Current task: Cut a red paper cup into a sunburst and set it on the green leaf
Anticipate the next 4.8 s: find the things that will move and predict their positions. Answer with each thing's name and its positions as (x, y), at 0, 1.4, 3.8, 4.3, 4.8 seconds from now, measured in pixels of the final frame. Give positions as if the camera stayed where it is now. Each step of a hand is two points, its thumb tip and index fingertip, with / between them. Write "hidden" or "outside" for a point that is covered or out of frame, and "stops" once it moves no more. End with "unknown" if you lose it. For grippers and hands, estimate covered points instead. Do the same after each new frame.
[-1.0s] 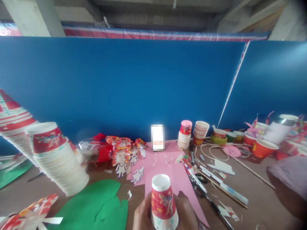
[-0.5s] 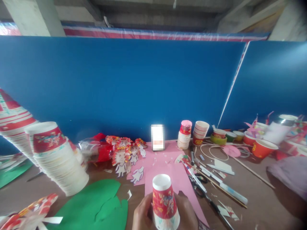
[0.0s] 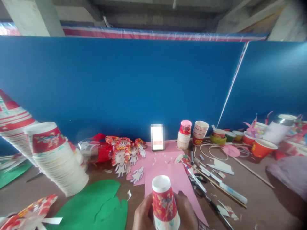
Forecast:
red patterned paper cup: (165, 203) (164, 193) (164, 206) (163, 195) (157, 193)
left hand: (166, 211)/(160, 195) (158, 205)/(156, 190) (158, 209)/(160, 200) (158, 210)/(159, 193) (156, 210)/(157, 198)
right hand: (164, 205)/(165, 205) (167, 197)/(166, 198) (167, 205)/(165, 207) (168, 203)/(165, 201) (185, 213)/(181, 205)

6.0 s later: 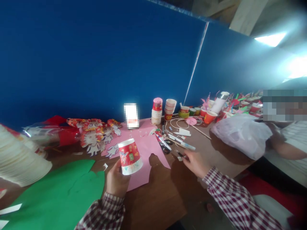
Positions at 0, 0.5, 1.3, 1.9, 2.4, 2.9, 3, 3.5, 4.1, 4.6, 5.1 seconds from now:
red patterned paper cup: (130, 157) (129, 155) (129, 155) (129, 155) (128, 154) (122, 151) (122, 151) (115, 151) (133, 147) (129, 152) (114, 151)
black-handled scissors: (163, 144) (163, 144) (163, 137) (166, 127) (159, 125) (141, 145) (142, 144) (139, 157) (145, 147) (142, 152) (138, 156)
left hand: (128, 171)/(129, 164) (128, 169)/(128, 162) (128, 169)/(128, 159) (127, 169)/(128, 159) (129, 167)/(129, 157) (126, 161)/(126, 158) (125, 160)/(126, 159) (123, 157)/(124, 158) (138, 155)/(134, 150) (129, 156)/(132, 148) (104, 151)/(117, 145)
right hand: (183, 157)/(183, 157) (173, 148)/(174, 148) (169, 139)/(171, 142) (171, 129)/(170, 131) (162, 131)/(158, 131) (141, 150)/(141, 148) (142, 150)/(141, 149) (141, 161)/(141, 145) (148, 154)/(145, 143) (146, 156)/(142, 146) (138, 164)/(136, 152)

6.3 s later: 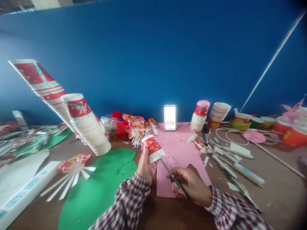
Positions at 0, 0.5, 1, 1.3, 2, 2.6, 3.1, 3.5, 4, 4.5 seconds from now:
red patterned paper cup: (153, 149) (158, 151) (159, 152) (159, 152) (159, 152) (159, 152) (158, 154) (158, 154) (163, 158) (163, 158)
left hand: (146, 146)/(152, 142) (152, 149)/(156, 145) (155, 149)/(158, 146) (154, 150)/(157, 146) (154, 149)/(157, 145) (154, 149)/(157, 146) (152, 147)/(153, 143) (153, 147)/(152, 143) (157, 151)/(157, 146) (157, 152)/(158, 147)
right hand: (171, 186)/(168, 178) (172, 182)/(169, 176) (173, 181)/(168, 173) (173, 178)/(169, 174) (172, 180)/(169, 174) (171, 178)/(169, 174) (171, 180)/(169, 177) (170, 184)/(169, 178) (171, 180)/(170, 176) (172, 178)/(170, 175)

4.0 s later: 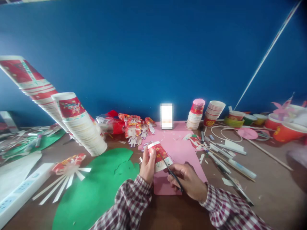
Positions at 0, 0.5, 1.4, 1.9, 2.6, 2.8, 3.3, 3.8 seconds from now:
black-handled scissors: (172, 174) (173, 174) (172, 169) (172, 169) (172, 170) (172, 170) (173, 170) (175, 167)
right hand: (168, 178)/(166, 174) (168, 176)/(167, 173) (170, 175)/(168, 172) (171, 174)/(168, 171) (170, 174)/(168, 171) (169, 174)/(167, 171) (170, 174)/(168, 172) (173, 169)/(172, 171)

